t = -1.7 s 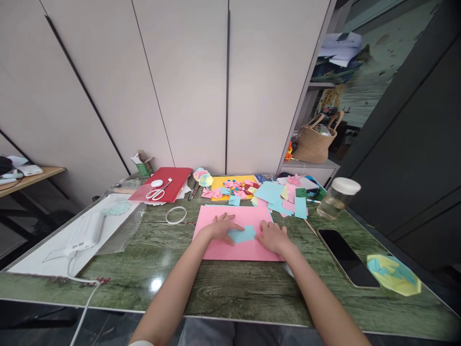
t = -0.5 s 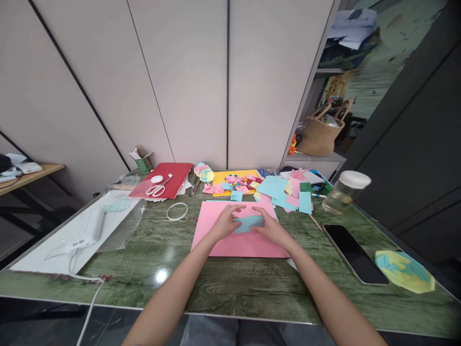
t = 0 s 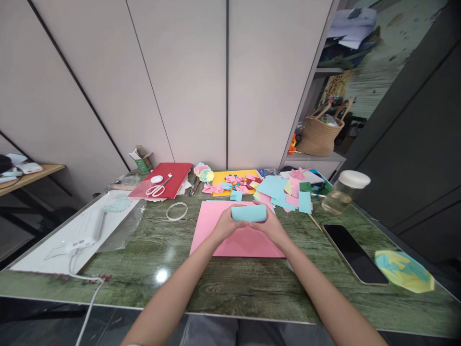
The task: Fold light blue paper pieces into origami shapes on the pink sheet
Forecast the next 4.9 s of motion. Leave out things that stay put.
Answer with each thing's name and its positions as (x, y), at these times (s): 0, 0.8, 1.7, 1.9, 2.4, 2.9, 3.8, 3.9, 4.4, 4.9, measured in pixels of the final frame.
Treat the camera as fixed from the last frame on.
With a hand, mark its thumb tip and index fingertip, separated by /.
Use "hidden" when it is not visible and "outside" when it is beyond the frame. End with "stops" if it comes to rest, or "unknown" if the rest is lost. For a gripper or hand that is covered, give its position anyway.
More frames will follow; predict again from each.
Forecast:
left hand: (249, 224)/(246, 208) (243, 224)/(243, 214) (247, 214)/(249, 208) (251, 219)/(254, 209) (242, 216)/(244, 206) (240, 217)/(244, 207) (250, 222)/(249, 216) (249, 221)/(249, 217) (247, 217)/(249, 208) (247, 217)/(249, 208)
right hand: (252, 223)/(255, 202) (272, 208)/(267, 200) (251, 231)/(262, 226) (251, 231)/(261, 228) (260, 216)/(258, 198) (257, 226)/(252, 218) (255, 218)/(258, 209) (257, 215)/(258, 205) (262, 211)/(261, 212) (263, 211)/(261, 211)

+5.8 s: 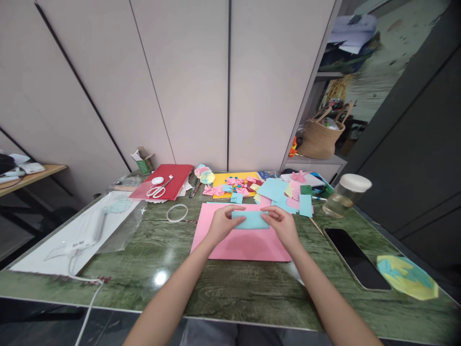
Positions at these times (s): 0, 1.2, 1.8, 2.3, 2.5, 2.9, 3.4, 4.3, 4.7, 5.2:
light blue origami paper: (250, 220) (251, 220) (251, 219) (251, 219) (251, 219) (250, 226) (247, 233) stops
left hand: (245, 219)/(245, 210) (245, 218)/(244, 211) (245, 217)/(245, 211) (244, 216)/(244, 211) (244, 216)/(244, 210) (242, 224)/(242, 216) (238, 233)/(245, 227) (244, 242)/(244, 228) (240, 245)/(243, 229) (238, 247)/(242, 228)
right hand: (264, 216)/(262, 213) (265, 215)/(265, 207) (266, 214)/(265, 209) (266, 214)/(264, 211) (266, 214)/(264, 211) (261, 221)/(259, 217) (259, 226)/(254, 224) (251, 237)/(249, 222) (263, 234)/(263, 218) (255, 237)/(254, 217)

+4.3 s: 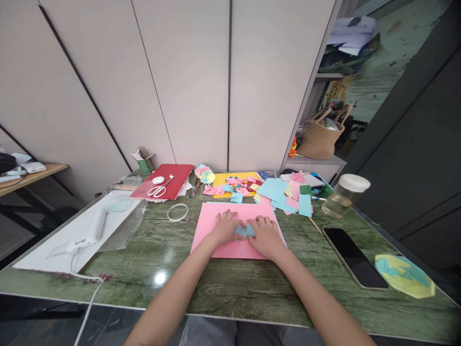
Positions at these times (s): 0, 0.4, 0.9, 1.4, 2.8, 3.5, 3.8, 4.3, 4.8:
light blue origami paper: (245, 232) (248, 232) (246, 233) (247, 233) (251, 241) (251, 242) (256, 236) (254, 237) (248, 231)
left hand: (244, 241)/(244, 227) (240, 244)/(243, 227) (238, 245)/(242, 227) (238, 245)/(243, 228) (244, 228)/(244, 234) (245, 230)/(248, 234) (241, 229)/(242, 232) (248, 223)/(247, 226) (244, 218)/(241, 225)
right hand: (251, 235)/(249, 221) (263, 232)/(263, 217) (255, 236)/(254, 216) (265, 233)/(261, 214) (260, 232)/(260, 238) (252, 232)/(256, 239) (257, 228)/(259, 234) (256, 226)/(258, 233) (264, 223)/(264, 226)

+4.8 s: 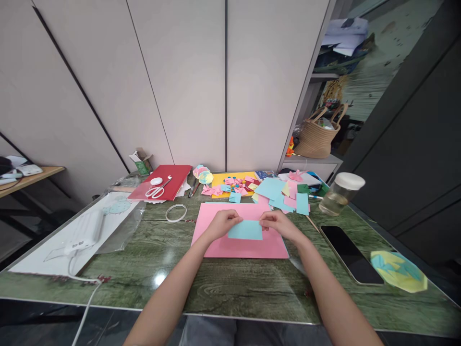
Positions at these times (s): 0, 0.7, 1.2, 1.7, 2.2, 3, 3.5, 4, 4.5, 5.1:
light blue origami paper: (246, 230) (246, 220) (250, 226) (249, 222) (246, 221) (247, 212) (248, 214) (248, 218) (249, 224) (245, 225)
left hand: (242, 218)/(239, 224) (238, 212)/(235, 219) (242, 218)/(242, 223) (237, 210)/(241, 211) (241, 214)/(241, 206) (244, 217)/(243, 210) (244, 216)/(244, 211) (245, 215)/(246, 215) (245, 217)/(245, 217) (246, 218)/(247, 217)
right hand: (262, 222)/(261, 225) (258, 219)/(254, 205) (264, 220)/(253, 215) (267, 217)/(255, 215) (265, 216)/(256, 209) (258, 217)/(258, 210) (259, 213)/(257, 213) (255, 214)/(252, 212) (254, 214)/(250, 213) (250, 221)/(249, 215)

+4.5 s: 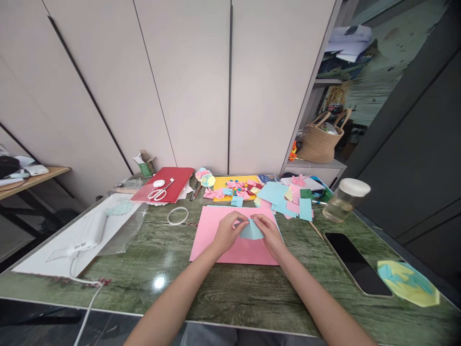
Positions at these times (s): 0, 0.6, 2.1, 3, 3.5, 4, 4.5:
light blue origami paper: (251, 230) (247, 231) (252, 234) (251, 224) (247, 221) stops
left hand: (247, 223)/(248, 222) (248, 224)/(249, 223) (248, 223)/(247, 227) (247, 224)/(245, 216) (240, 216)/(243, 218) (242, 221)/(243, 214) (244, 221)/(242, 213)

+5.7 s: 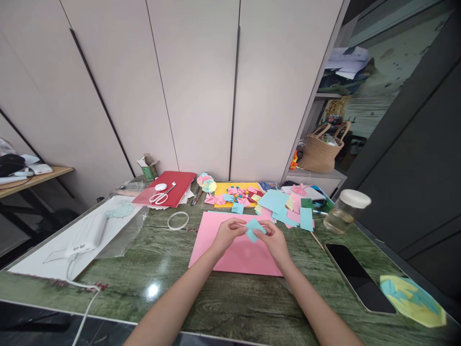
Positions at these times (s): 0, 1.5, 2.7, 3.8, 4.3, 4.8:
light blue origami paper: (254, 230) (251, 227) (250, 231) (253, 245) (249, 249) (248, 246)
right hand: (256, 231)/(257, 224) (261, 229)/(260, 223) (251, 235)/(252, 233) (253, 234)/(257, 242) (250, 239)/(253, 245) (248, 239)/(249, 244)

